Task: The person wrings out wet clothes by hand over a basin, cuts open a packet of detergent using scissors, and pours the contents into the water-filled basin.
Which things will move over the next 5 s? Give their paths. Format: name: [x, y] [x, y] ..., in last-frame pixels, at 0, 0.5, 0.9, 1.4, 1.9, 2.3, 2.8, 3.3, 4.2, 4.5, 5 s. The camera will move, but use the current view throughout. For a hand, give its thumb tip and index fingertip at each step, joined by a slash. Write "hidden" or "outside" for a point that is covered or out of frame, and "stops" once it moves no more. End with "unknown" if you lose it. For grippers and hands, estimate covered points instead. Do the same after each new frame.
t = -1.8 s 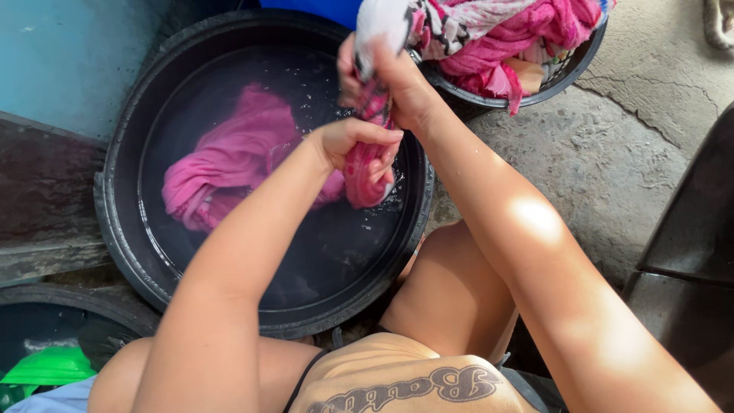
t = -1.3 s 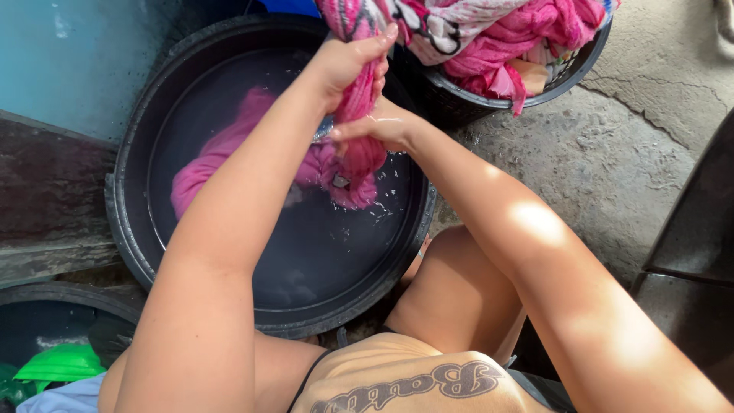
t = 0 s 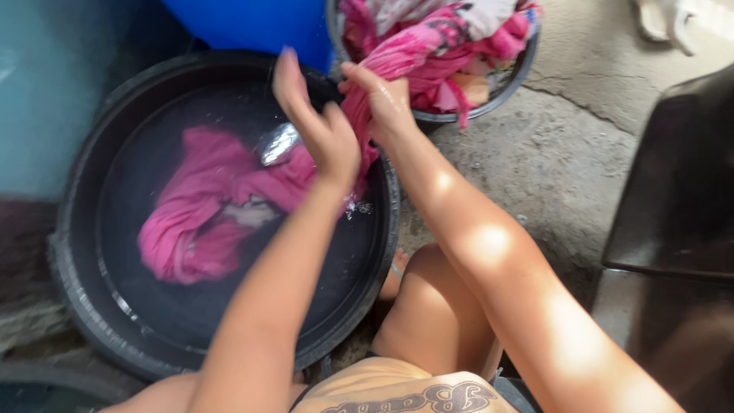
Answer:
pink patterned blanket: [358, 109] [322, 111] [317, 158] [304, 134] [295, 65] [299, 91] [327, 59] [371, 48] [333, 128] [310, 127] [311, 118]
left hand: [347, 95]/[319, 58] [349, 100]/[335, 93] [340, 133]/[336, 133] [314, 45]/[318, 76] [314, 55]/[300, 69] [399, 107]/[445, 48] [437, 47]/[456, 29] unknown
right hand: [348, 69]/[351, 70] [303, 56]/[315, 74] [277, 59]/[290, 73] [316, 123]/[264, 106] [284, 131]/[295, 122] [279, 133]/[291, 127] [300, 117]/[304, 101] [325, 87]/[329, 85] [322, 61]/[324, 79] [364, 114]/[275, 110] [275, 155]/[280, 133]

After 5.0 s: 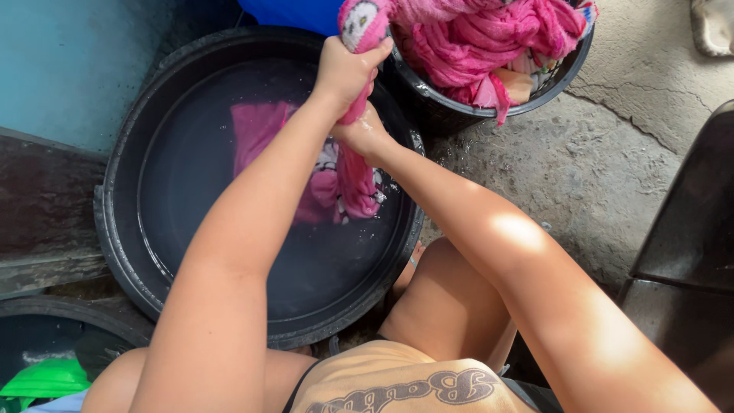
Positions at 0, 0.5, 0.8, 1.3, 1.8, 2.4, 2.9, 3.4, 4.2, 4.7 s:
pink patterned blanket: [358, 92] [364, 68] [357, 72] [363, 107] [348, 105] [349, 58] [378, 23] [445, 26] [394, 74] [385, 83]
left hand: [388, 41]/[374, 60] [357, 64]/[317, 32] [380, 120]/[327, 109] [384, 140]/[383, 122] [342, 39]/[397, 83] [376, 50]/[367, 62] [417, 14]/outside outside [404, 126]/[404, 126] [415, 4]/[416, 44]
right hand: [318, 125]/[325, 105] [322, 74]/[329, 63] [309, 77]/[325, 81] [335, 60]/[355, 80] [346, 101]/[316, 95] [316, 130]/[319, 113] [337, 94]/[338, 104] [394, 41]/[395, 39] [373, 29]/[385, 56] [384, 103]/[346, 108]

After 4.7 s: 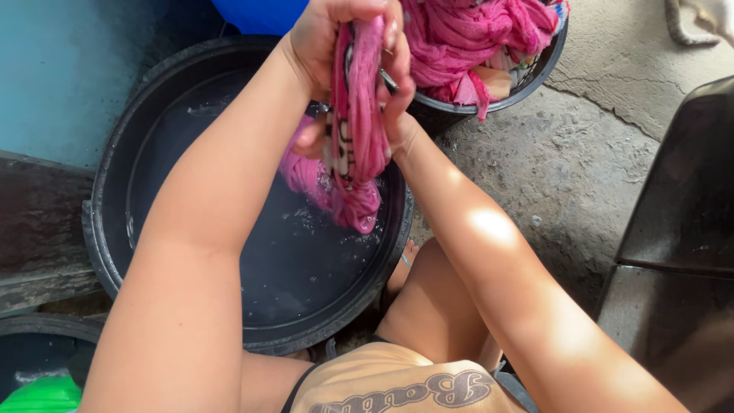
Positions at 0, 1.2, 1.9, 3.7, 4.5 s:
pink patterned blanket: [360, 86] [359, 59] [350, 58] [445, 2] [406, 27]
left hand: [384, 8]/[388, 46] [373, 133]/[311, 119] [372, 149]/[370, 155] unknown
right hand: [360, 106]/[325, 112] [321, 44]/[320, 62] [313, 71]/[327, 87] [390, 27]/[384, 30] [379, 18]/[383, 46]

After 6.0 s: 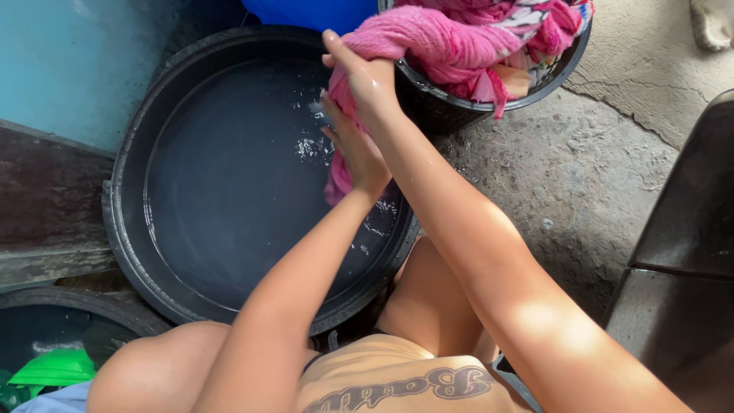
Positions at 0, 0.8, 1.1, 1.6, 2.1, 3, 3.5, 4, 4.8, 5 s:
pink patterned blanket: [396, 34] [375, 38] [346, 66] [366, 25] [354, 31] [359, 54] [409, 7] outside [427, 16] [400, 16]
left hand: [383, 107]/[323, 88] [375, 111]/[373, 143] outside/[361, 37] [359, 23]/[346, 48] [353, 135]/[304, 114] [264, 82]/[336, 82] unknown
right hand: [333, 37]/[338, 45] [373, 36]/[328, 62] [371, 81]/[310, 95] [314, 110]/[320, 110] [302, 76]/[317, 91] [300, 111]/[306, 100] [333, 60]/[329, 36] [384, 5]/[382, 1] outside/[362, 29] [399, 13]/[349, 21]

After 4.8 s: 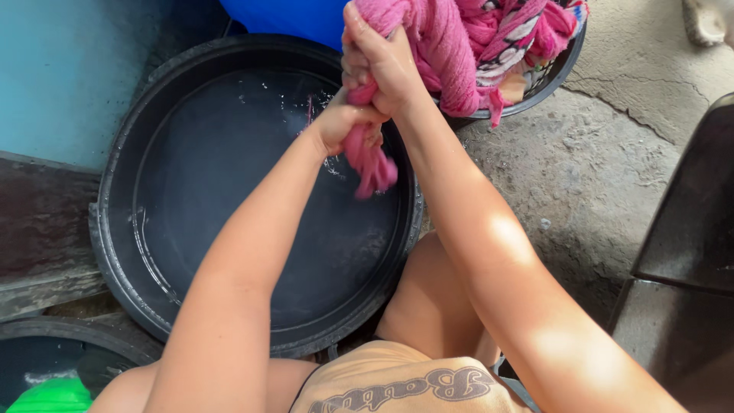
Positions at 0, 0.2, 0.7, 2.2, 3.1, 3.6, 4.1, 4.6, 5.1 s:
pink patterned blanket: [419, 29] [391, 31] [401, 42] [398, 47] outside outside outside stops
black laundry basket with clothes: [482, 57] [482, 57] [482, 57] [482, 57] [482, 57] [482, 57] [483, 27] [485, 23] [487, 34]
left hand: [381, 115]/[377, 113] [371, 91]/[363, 106] [356, 2]/[347, 28] [339, 10]/[332, 34] unknown
right hand: [355, 9]/[352, 40] [390, 25]/[339, 32] [314, 118]/[312, 105] [314, 173]/[317, 166] unknown

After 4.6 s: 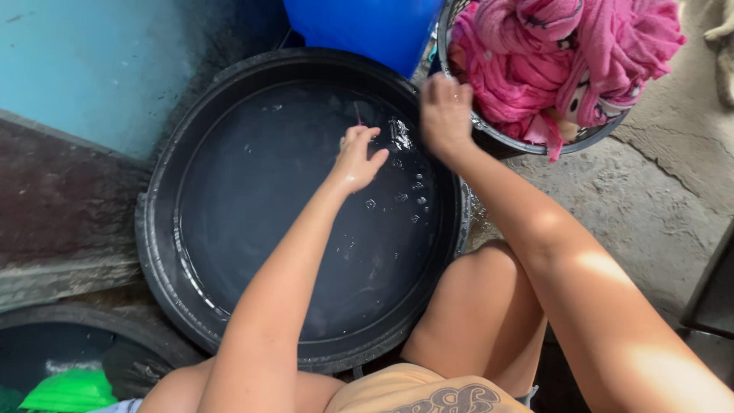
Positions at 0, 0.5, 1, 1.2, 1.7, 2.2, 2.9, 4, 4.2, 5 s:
black laundry basket with clothes: [545, 71] [539, 79] [526, 80] stops
teal-handled scissors: hidden [432, 47] [432, 47] [432, 47] [432, 47] [432, 47] [433, 46] [283, 104] [294, 74] [338, 6]
left hand: [385, 153]/[376, 130] [418, 152]/[416, 137] [402, 138]/[403, 120] [395, 137]/[397, 118] [390, 117]/[408, 86] [395, 109]/[409, 88] [390, 115]/[412, 94] [330, 94]/[321, 70] [350, 82]/[341, 49] outside
right hand: [431, 110]/[434, 86] [476, 115]/[475, 98] [430, 117]/[430, 100] [420, 84]/[423, 83] [416, 90]/[416, 78] [421, 69]/[429, 59] [432, 53]/[443, 44] [345, 124]/[350, 109] [349, 113]/[354, 88] [359, 98]/[363, 77]

